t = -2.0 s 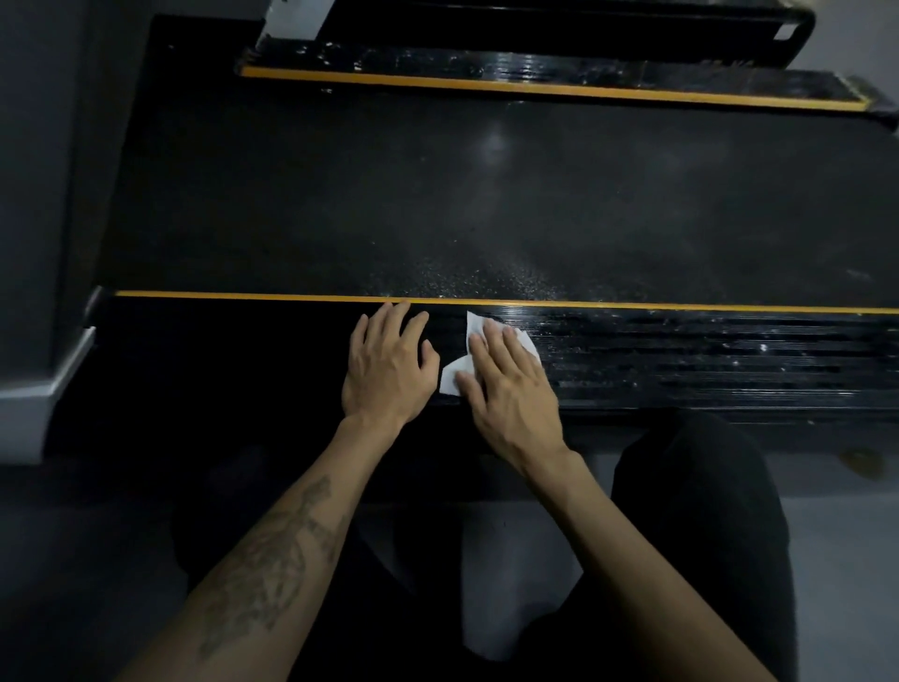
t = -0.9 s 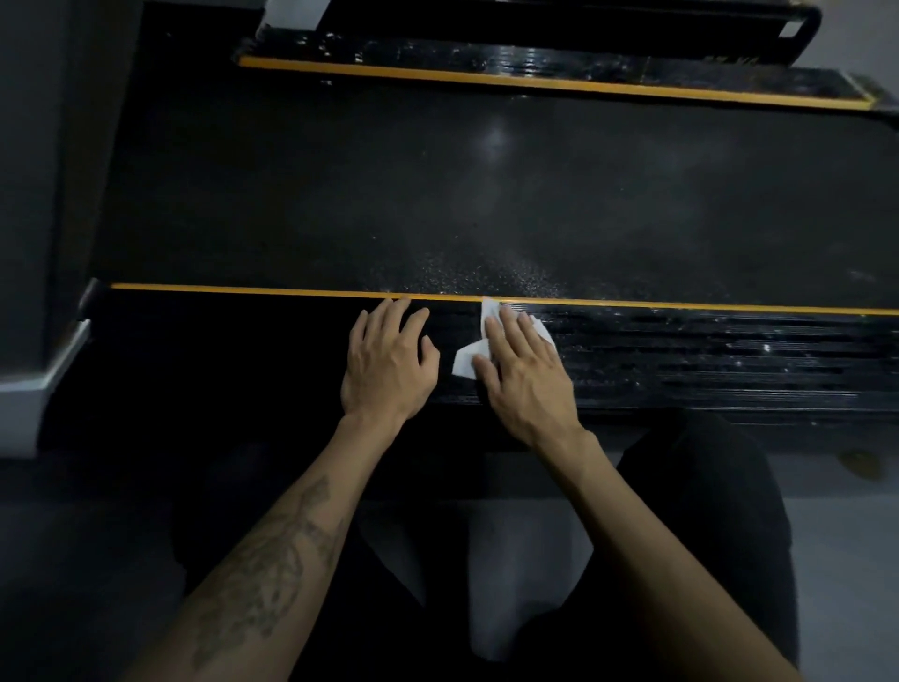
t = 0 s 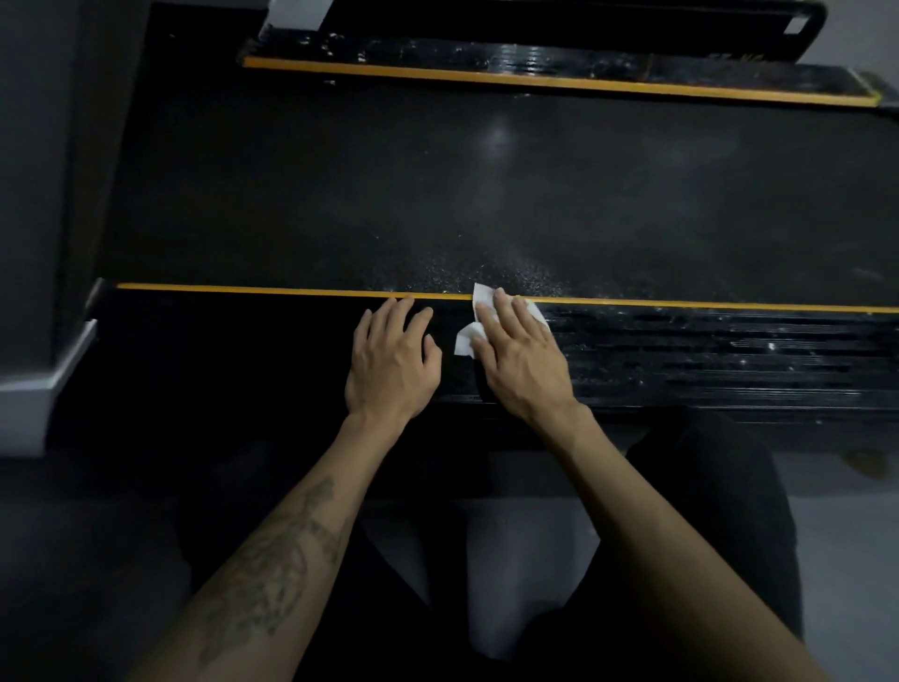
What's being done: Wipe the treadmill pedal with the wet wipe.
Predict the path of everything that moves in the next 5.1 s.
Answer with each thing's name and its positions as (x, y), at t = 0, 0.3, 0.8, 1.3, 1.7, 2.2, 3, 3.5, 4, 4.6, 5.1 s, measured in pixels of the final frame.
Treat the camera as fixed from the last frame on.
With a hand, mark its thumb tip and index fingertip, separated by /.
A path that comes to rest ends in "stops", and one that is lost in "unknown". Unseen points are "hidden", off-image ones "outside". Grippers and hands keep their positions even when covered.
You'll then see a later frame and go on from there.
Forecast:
white wet wipe: (499, 322) (484, 330) (512, 326) (519, 321) (520, 323) (529, 316) (531, 325) (546, 332) (537, 347) (534, 342) (542, 354)
left hand: (423, 337)/(418, 310) (425, 342)/(425, 312) (446, 336)/(437, 326) (470, 336)/(449, 309) (465, 336)/(457, 308) stops
right hand: (480, 335)/(487, 300) (470, 340)/(476, 302) (498, 336)/(509, 299) (500, 329)/(504, 300) (501, 334)/(506, 298) (510, 324)/(516, 294) (512, 337)/(519, 302) (528, 340)/(539, 314) (514, 362)/(530, 329) (517, 360)/(525, 321) (523, 366)/(538, 334)

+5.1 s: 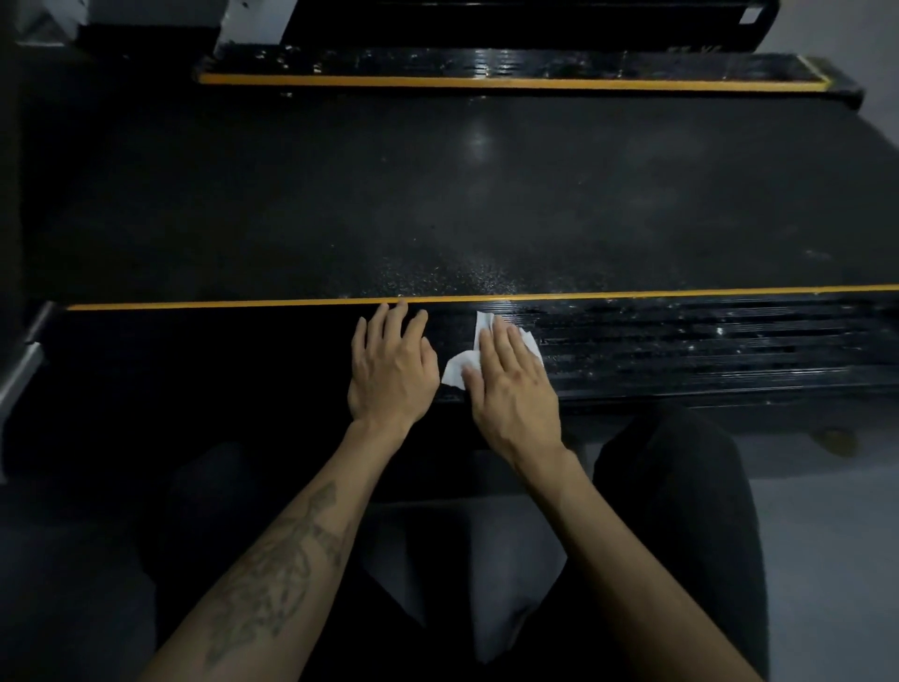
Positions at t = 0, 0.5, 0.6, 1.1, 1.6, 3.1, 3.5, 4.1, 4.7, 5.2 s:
white wet wipe: (493, 352) (482, 373) (478, 365) (490, 363) (505, 382) (534, 381) (542, 377) (524, 362) (540, 355) (523, 351)
left hand: (419, 340)/(413, 311) (420, 339)/(414, 313) (421, 340)/(414, 314) (422, 340)/(415, 314) (422, 340)/(415, 313) (464, 337)/(455, 308) stops
right hand: (472, 365)/(490, 332) (461, 387)/(479, 355) (460, 377)/(473, 344) (476, 374)/(488, 342) (489, 393)/(500, 359) (520, 395)/(529, 359) (528, 386)/(536, 354) (509, 371)/(515, 339) (522, 365)/(533, 336) (507, 357)/(513, 325)

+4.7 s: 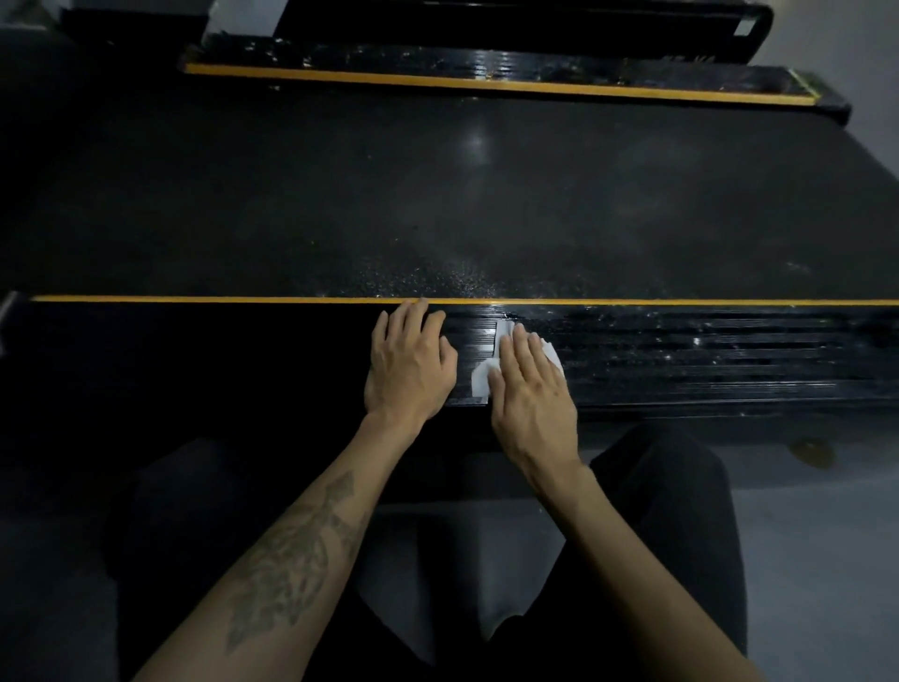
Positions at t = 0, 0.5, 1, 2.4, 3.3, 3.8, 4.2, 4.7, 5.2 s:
white wet wipe: (515, 360) (498, 355) (492, 333) (523, 323) (513, 329) (507, 322) (505, 326) (510, 320) (535, 320)
left hand: (439, 338)/(432, 315) (438, 338)/(430, 315) (438, 338)/(432, 316) (439, 338)/(433, 314) (439, 337)/(433, 314) (438, 338)/(433, 313) (438, 338)/(432, 313) (445, 340)/(445, 319) (469, 336)/(462, 311)
right hand: (496, 369)/(510, 340) (480, 361)/(490, 329) (476, 337)/(482, 299) (503, 326)/(521, 297) (498, 339)/(499, 321) (495, 332)/(506, 313) (492, 332)/(502, 313) (494, 323)/(500, 305) (518, 326)/(526, 300)

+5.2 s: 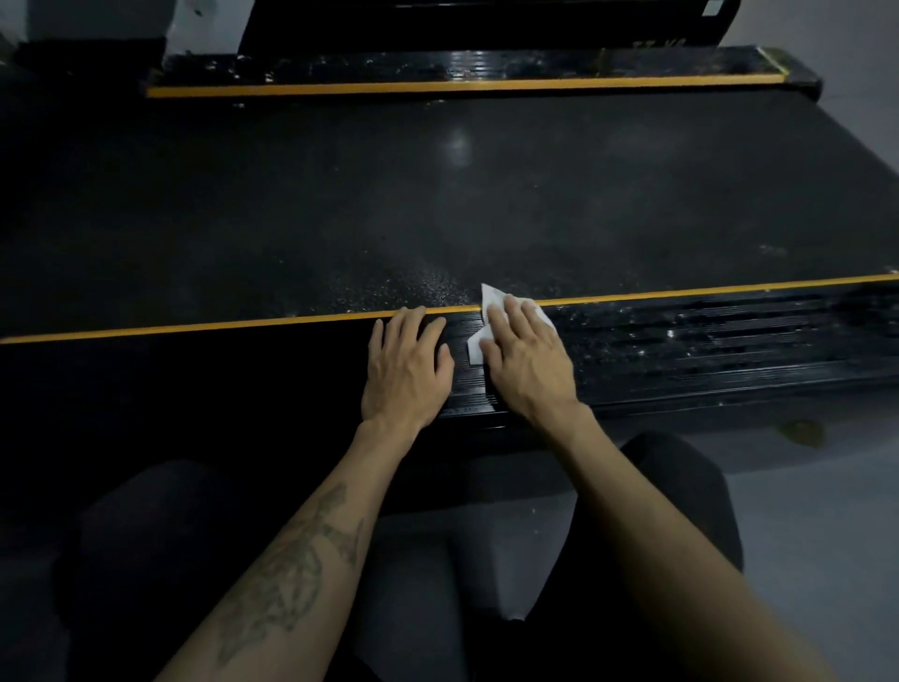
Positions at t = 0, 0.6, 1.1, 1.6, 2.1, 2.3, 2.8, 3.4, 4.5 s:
white wet wipe: (507, 325) (497, 342) (512, 342) (523, 352) (517, 369) (520, 358) (526, 370) (513, 392) (538, 400)
left hand: (440, 346)/(433, 321) (436, 343)/(433, 318) (437, 345)/(435, 319) (440, 346)/(436, 322) (440, 346)/(436, 324) (442, 349)/(437, 325) (443, 346)/(438, 326) (443, 347)/(439, 324) (488, 338)/(476, 312)
right hand: (488, 334)/(498, 305) (473, 356)/(489, 326) (490, 351)/(502, 321) (501, 364)/(521, 335) (497, 383)/(514, 354) (498, 372)/(510, 337) (507, 381)/(527, 352) (498, 400)/(509, 369) (526, 413)/(538, 383)

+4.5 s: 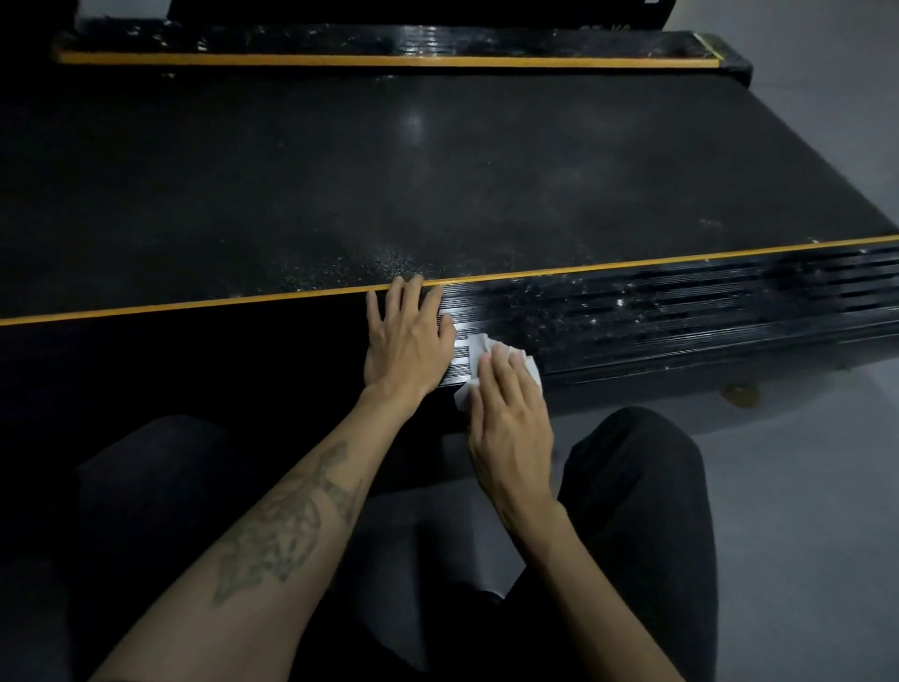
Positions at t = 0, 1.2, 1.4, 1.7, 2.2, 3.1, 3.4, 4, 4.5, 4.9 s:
white wet wipe: (496, 371) (511, 360) (529, 358) (527, 348) (538, 348) (535, 333) (534, 331) (524, 330) (515, 326) (514, 323)
right hand: (484, 384)/(495, 355) (497, 364)/(505, 335) (513, 364)/(527, 335) (513, 351)/(523, 323) (525, 349)/(537, 325) (520, 335)/(530, 311) (524, 333)/(533, 312) (515, 337)/(525, 313) (503, 333)/(511, 309) (501, 329)/(505, 304)

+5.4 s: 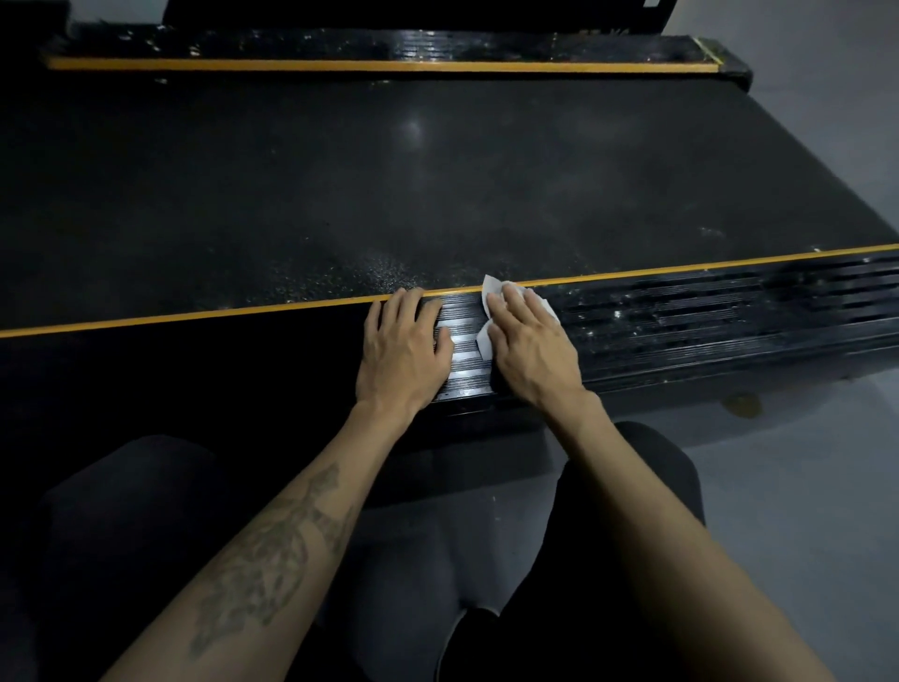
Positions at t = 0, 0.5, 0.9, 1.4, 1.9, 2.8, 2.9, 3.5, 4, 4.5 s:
white wet wipe: (514, 316) (520, 309) (517, 301) (506, 308) (496, 311) (512, 307) (526, 301) (520, 315) (521, 315) (533, 314)
left hand: (439, 328)/(429, 304) (441, 326)/(429, 305) (440, 328)/(428, 304) (441, 326)/(429, 305) (441, 327)/(431, 306) (450, 335)/(451, 311) (448, 338)/(450, 311) (469, 328)/(456, 316) stops
right hand: (497, 316)/(496, 296) (501, 315)/(506, 293) (498, 305)/(501, 290) (489, 313)/(493, 296) (478, 315)/(481, 302) (493, 312)/(496, 290) (509, 304)/(514, 277) (502, 322)/(512, 303) (502, 321)/(510, 303) (515, 317)/(522, 294)

